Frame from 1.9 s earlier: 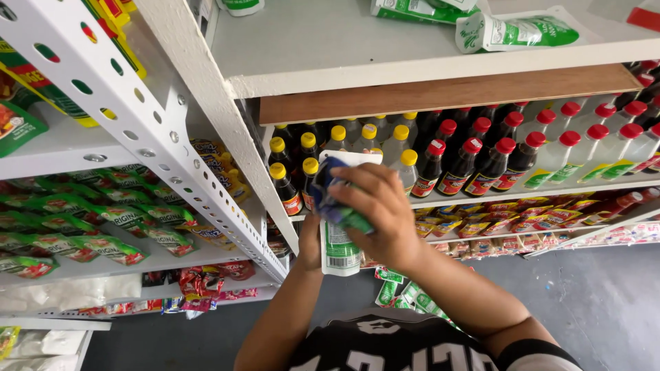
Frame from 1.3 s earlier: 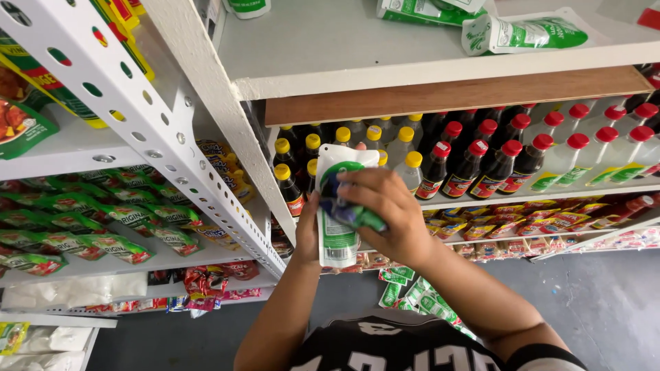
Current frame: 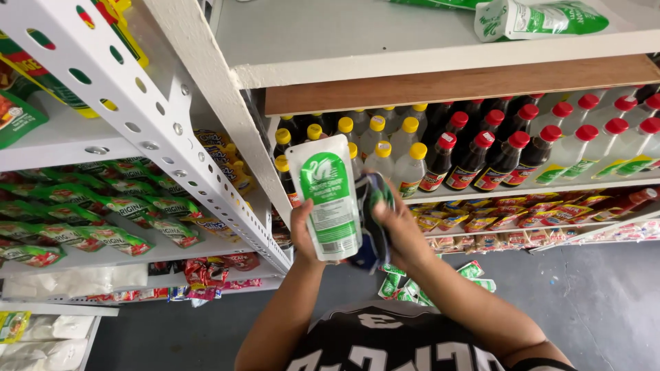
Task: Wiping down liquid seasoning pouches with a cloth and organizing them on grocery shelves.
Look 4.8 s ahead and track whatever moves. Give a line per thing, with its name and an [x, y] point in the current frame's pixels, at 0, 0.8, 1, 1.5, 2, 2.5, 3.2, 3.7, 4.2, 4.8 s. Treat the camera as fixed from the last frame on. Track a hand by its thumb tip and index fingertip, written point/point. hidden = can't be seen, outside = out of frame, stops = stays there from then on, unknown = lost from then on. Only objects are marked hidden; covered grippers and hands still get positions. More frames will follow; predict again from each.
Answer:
blue and green cloth: [373, 218] [338, 217] [341, 229] [345, 236] [343, 184] [365, 163] [353, 226] [362, 212] [373, 262] [369, 247]
green and white vinegar pouch: [327, 199] [340, 191] [343, 196] [338, 197] [349, 202] [336, 199] [350, 196] [363, 192] [317, 177] [306, 174]
left hand: [310, 209]/[316, 187] [304, 196]/[335, 182] [315, 195]/[363, 168] [313, 191]/[339, 157] [323, 198]/[345, 185] [319, 198]/[333, 182] [327, 185]/[345, 197] [334, 179]/[357, 182] [285, 173]/[303, 138] [335, 191]/[327, 153]
right hand: [367, 204]/[378, 169] [343, 235]/[327, 207] [344, 246]/[325, 228] [342, 251]/[329, 236] [340, 189]/[329, 173] [365, 161]/[355, 144] [359, 240]/[346, 221] [365, 232]/[347, 206] [372, 287]/[363, 271] [356, 255]/[361, 238]

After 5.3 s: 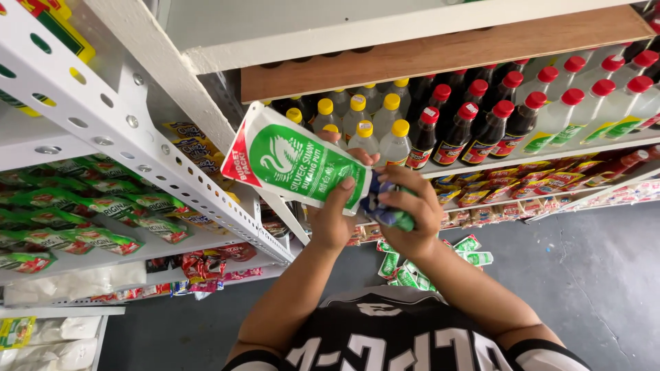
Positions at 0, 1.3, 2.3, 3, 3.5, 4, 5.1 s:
blue and green cloth: [387, 204] outside outside outside outside [447, 221] [304, 194]
green and white vinegar pouch: [297, 161] outside outside outside outside outside hidden
green and white vinegar pouch: hidden outside outside outside outside [352, 48] [318, 222]
left hand: [350, 177]/[330, 134] outside outside outside outside [352, 100]/[333, 54] [304, 222]/[314, 220]
right hand: [372, 205]/[380, 196] outside outside outside outside [453, 182]/[407, 151] [286, 215]/[299, 179]

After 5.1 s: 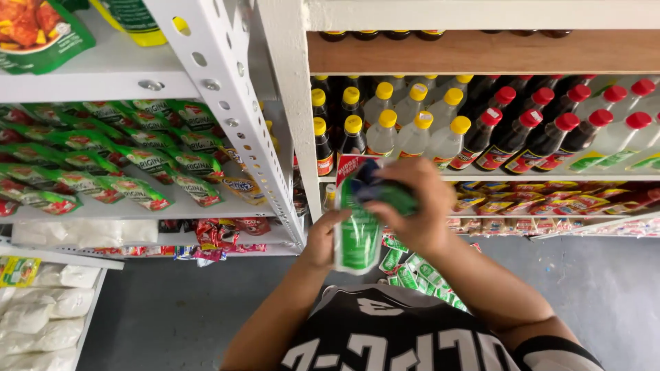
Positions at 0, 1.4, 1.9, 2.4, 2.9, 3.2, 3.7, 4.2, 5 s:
blue and green cloth: [384, 189] [431, 149] [402, 202] [405, 230] [434, 177] [425, 201] [423, 155] [401, 212] [404, 219]
green and white vinegar pouch: [357, 216] [392, 191] [388, 166] [389, 175] [391, 186] [380, 174] [398, 191] [378, 160] [384, 158]
left hand: [344, 215]/[356, 214] [374, 168]/[404, 157] [363, 145]/[387, 110] [374, 155]/[408, 134] [364, 162]/[407, 153] [351, 153]/[393, 153] [372, 172]/[397, 160] [349, 148]/[361, 113] [344, 140]/[388, 111]
right hand: [360, 209]/[380, 170] [410, 163]/[424, 127] [419, 244]/[388, 197] [410, 247]/[389, 233] [423, 204]/[424, 163] [413, 217]/[415, 186] [408, 163]/[416, 132] [390, 229]/[384, 206] [412, 234]/[385, 223]

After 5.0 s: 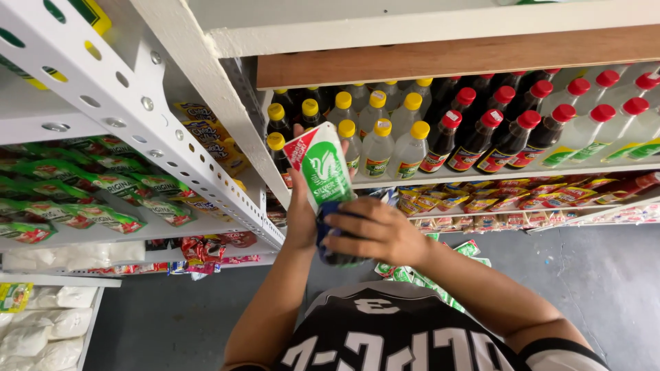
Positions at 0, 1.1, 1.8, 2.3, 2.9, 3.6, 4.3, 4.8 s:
blue and green cloth: [340, 235] [376, 211] [375, 224] [336, 225] [331, 247] [339, 168] [345, 155] [348, 217]
green and white vinegar pouch: [324, 177] [319, 179] [323, 181] [329, 184] [323, 178] [343, 195] [329, 183] [320, 182]
left hand: [280, 164]/[325, 133] [266, 158]/[305, 126] [276, 161]/[338, 133] [306, 162]/[357, 144] [297, 160]/[340, 142] [297, 155]/[336, 143] [315, 181]/[331, 162] [302, 174]/[334, 140]
right hand: [346, 249]/[324, 240] [391, 191]/[377, 182] [362, 241]/[372, 220] [334, 250]/[315, 226] [326, 265]/[304, 255] [326, 178]/[320, 156] [327, 160]/[326, 137] [333, 229]/[329, 206]

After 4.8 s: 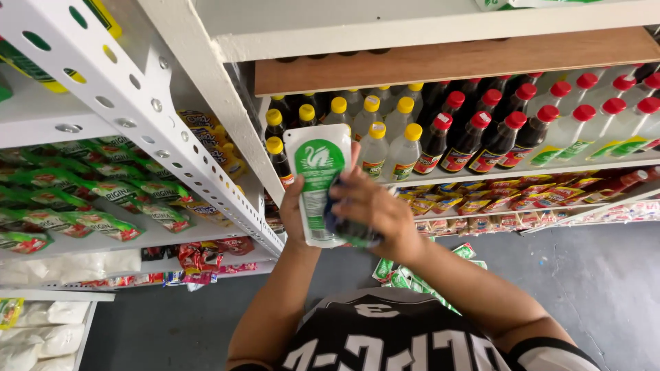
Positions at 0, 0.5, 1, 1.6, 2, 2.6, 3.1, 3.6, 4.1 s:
blue and green cloth: [351, 216] [333, 214] [328, 200] [334, 187] [392, 176] [364, 207] [356, 236] [334, 251] [336, 220]
green and white vinegar pouch: [321, 185] [333, 181] [328, 181] [344, 192] [336, 195] [324, 173] [328, 181] [331, 181] [340, 184]
left hand: [304, 177]/[334, 144] [281, 169]/[344, 145] [301, 172]/[340, 162] [316, 181]/[346, 174] [326, 196]/[337, 177] [330, 186]/[306, 138] [312, 193]/[339, 154] [315, 177]/[347, 157] [311, 188]/[339, 170]
right hand: [336, 229]/[332, 207] [327, 230]/[312, 208] [316, 215]/[307, 194] [313, 197]/[312, 173] [398, 154]/[403, 141] [342, 224]/[355, 185] [349, 253]/[340, 233] [327, 259]/[307, 251] [329, 230]/[315, 215]

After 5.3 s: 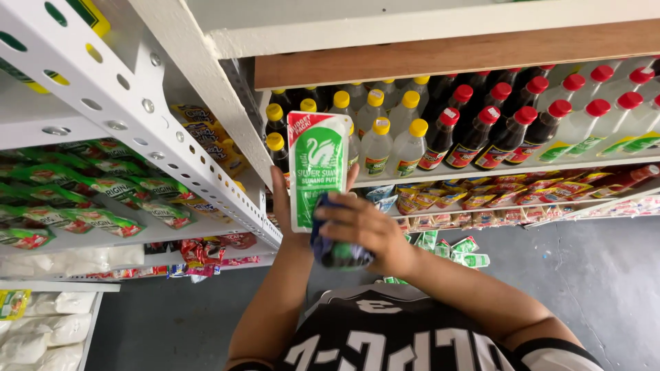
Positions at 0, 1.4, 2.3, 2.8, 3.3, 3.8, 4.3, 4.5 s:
blue and green cloth: [338, 237] [388, 209] [335, 239] [332, 245] [342, 188] [343, 212] [354, 235] [361, 194]
green and white vinegar pouch: [318, 171] [337, 177] [331, 179] [339, 188] [341, 199] [319, 182] [320, 181] [344, 193]
left hand: [272, 170]/[321, 147] [332, 188]/[326, 158] [311, 165]/[361, 149] [305, 165]/[321, 143] [310, 175]/[333, 158] [269, 174]/[324, 159] [286, 168]/[326, 136] [305, 174]/[347, 165]
right hand: [325, 250]/[320, 227] [354, 214]/[368, 184] [315, 252]/[301, 243] [317, 267]/[303, 260] [324, 194]/[320, 173] [335, 229]/[322, 200] [341, 254]/[334, 228] [347, 213]/[344, 186]

